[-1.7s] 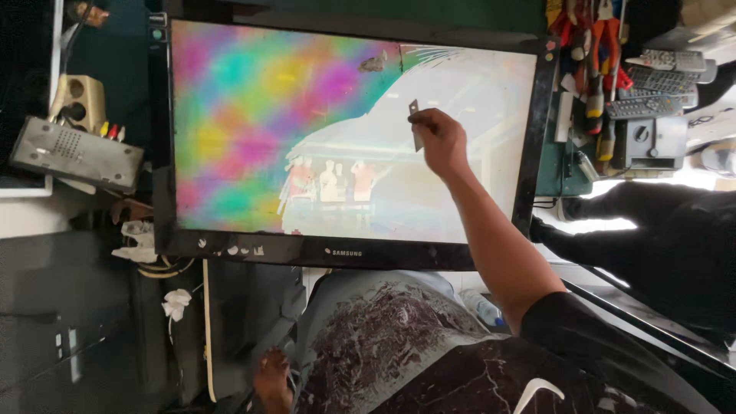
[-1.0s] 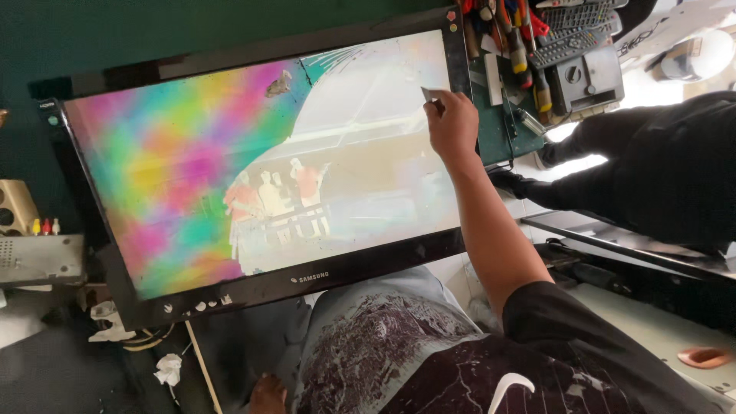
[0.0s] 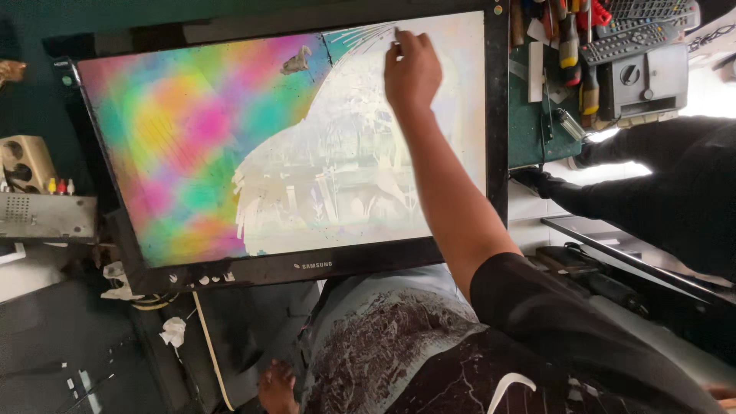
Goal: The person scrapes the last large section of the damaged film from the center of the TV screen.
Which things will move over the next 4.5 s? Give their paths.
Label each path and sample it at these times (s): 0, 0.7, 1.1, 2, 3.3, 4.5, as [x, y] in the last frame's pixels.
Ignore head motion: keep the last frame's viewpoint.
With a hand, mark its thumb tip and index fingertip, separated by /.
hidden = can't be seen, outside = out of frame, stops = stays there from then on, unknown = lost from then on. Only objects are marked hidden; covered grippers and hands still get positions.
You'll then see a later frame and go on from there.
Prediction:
small metal scraper blade: [398, 41] [353, 56] [378, 51] [405, 60] [375, 69] [331, 100]
crumpled gray-white wad: [296, 62] [296, 62] [296, 62] hidden [127, 261] [147, 254]
left hand: [264, 367]/[269, 364] [267, 350]/[271, 358] [177, 289]/[181, 287] [280, 57]/[281, 57] [125, 275]/[115, 270] [142, 267]/[135, 264]
right hand: [398, 43]/[396, 31] [358, 62]/[351, 49] [380, 58]/[377, 43] [402, 71]/[403, 57] [372, 82]/[369, 76] [331, 115]/[327, 118]

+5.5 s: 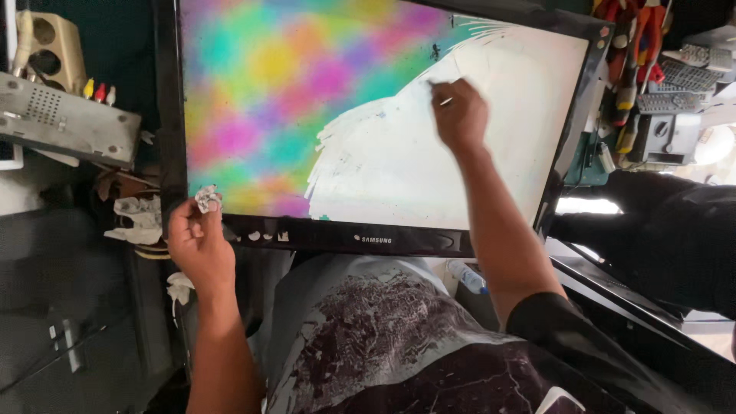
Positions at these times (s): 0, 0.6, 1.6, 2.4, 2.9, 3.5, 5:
small metal scraper blade: [431, 87] [437, 79] [397, 109] [358, 142] [530, 61] [552, 51] [522, 76]
crumpled gray-white wad: [208, 199] [214, 201] [225, 208] [224, 208] [222, 215] [219, 226] [218, 216]
left hand: [212, 211]/[203, 205] [220, 215]/[209, 210] [231, 219]/[220, 211] [230, 221]/[220, 217] [227, 229]/[217, 222] [225, 239]/[214, 233] [221, 228]/[210, 224]
right hand: [435, 101]/[428, 96] [436, 91]/[436, 86] [403, 112]/[403, 116] [376, 146]/[373, 141] [523, 69]/[525, 66] [548, 62]/[551, 52] [520, 97]/[524, 82]

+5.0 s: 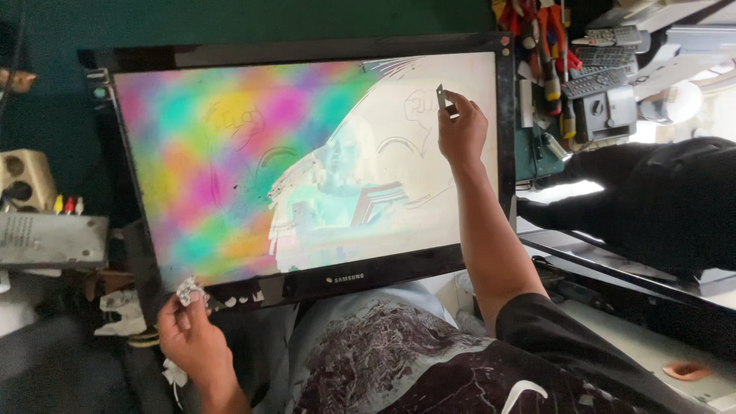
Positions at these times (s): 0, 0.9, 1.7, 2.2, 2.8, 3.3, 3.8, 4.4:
small metal scraper blade: [442, 98] [430, 71] [359, 107] [363, 107] [384, 90] [339, 131] [389, 84] [317, 150]
crumpled gray-white wad: [190, 291] [176, 269] [145, 267] [141, 269] [143, 272] [150, 281] [157, 295] [167, 297]
left hand: [194, 302]/[184, 300] [178, 278]/[167, 272] [150, 280]/[140, 277] [146, 282]/[137, 276] [149, 283]/[141, 278] [154, 293]/[147, 288] [164, 306]/[152, 301] [172, 306]/[165, 304]
right hand: [445, 116]/[445, 102] [424, 77]/[423, 73] [371, 113]/[368, 108] [366, 119]/[364, 114] [383, 109]/[383, 109] [341, 140]/[341, 140] [390, 99]/[383, 97] [332, 147]/[337, 154]

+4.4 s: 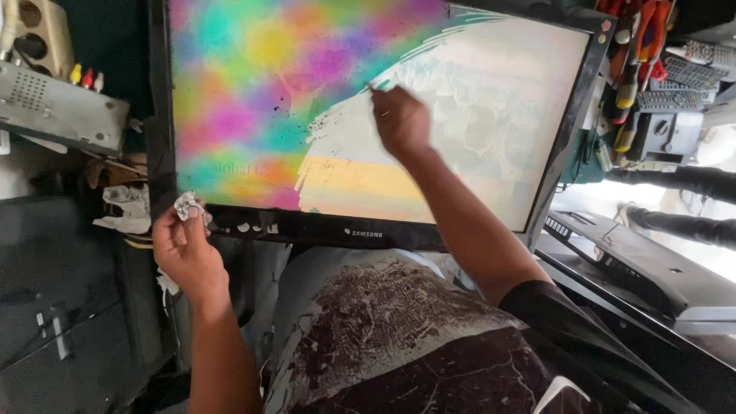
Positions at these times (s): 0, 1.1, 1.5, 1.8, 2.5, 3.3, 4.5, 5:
small metal scraper blade: [373, 92] [369, 92] [375, 96] [340, 125] [511, 36] [525, 51] [451, 45] [455, 46]
crumpled gray-white wad: [189, 206] [180, 199] [184, 194] [190, 191] [184, 202] [191, 184] [179, 193] [185, 195]
left hand: [194, 217]/[185, 213] [185, 210]/[176, 205] [189, 207]/[180, 202] [193, 209]/[185, 202] [189, 214]/[182, 208] [196, 197]/[184, 188] [183, 204]/[175, 201] [187, 209]/[181, 204]
right hand: [390, 93]/[392, 103] [373, 105]/[368, 98] [385, 109]/[380, 111] [359, 125]/[363, 140] [509, 52]/[509, 44] [525, 65]/[535, 47] [444, 62]/[442, 60] [446, 63]/[441, 59]

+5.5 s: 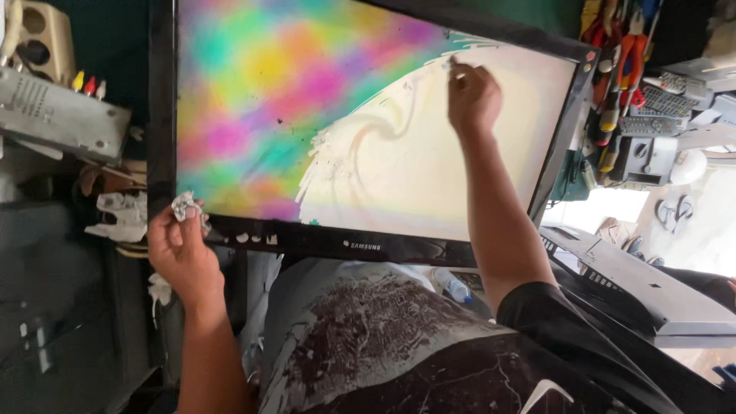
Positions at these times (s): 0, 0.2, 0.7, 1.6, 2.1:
small metal scraper blade: [453, 63] [411, 91] [405, 94] [314, 149] [305, 178]
crumpled gray-white wad: [186, 207] [188, 212] [191, 212] [186, 207] [196, 195]
left hand: [191, 221]/[182, 216] [193, 221]/[184, 217] [196, 223]/[185, 221] [192, 222]/[184, 215] [201, 208]/[195, 201]
right hand: [445, 80]/[442, 81] [424, 97]/[421, 103] [404, 109]/[405, 98] [330, 158]/[320, 151] [318, 182]/[321, 187]

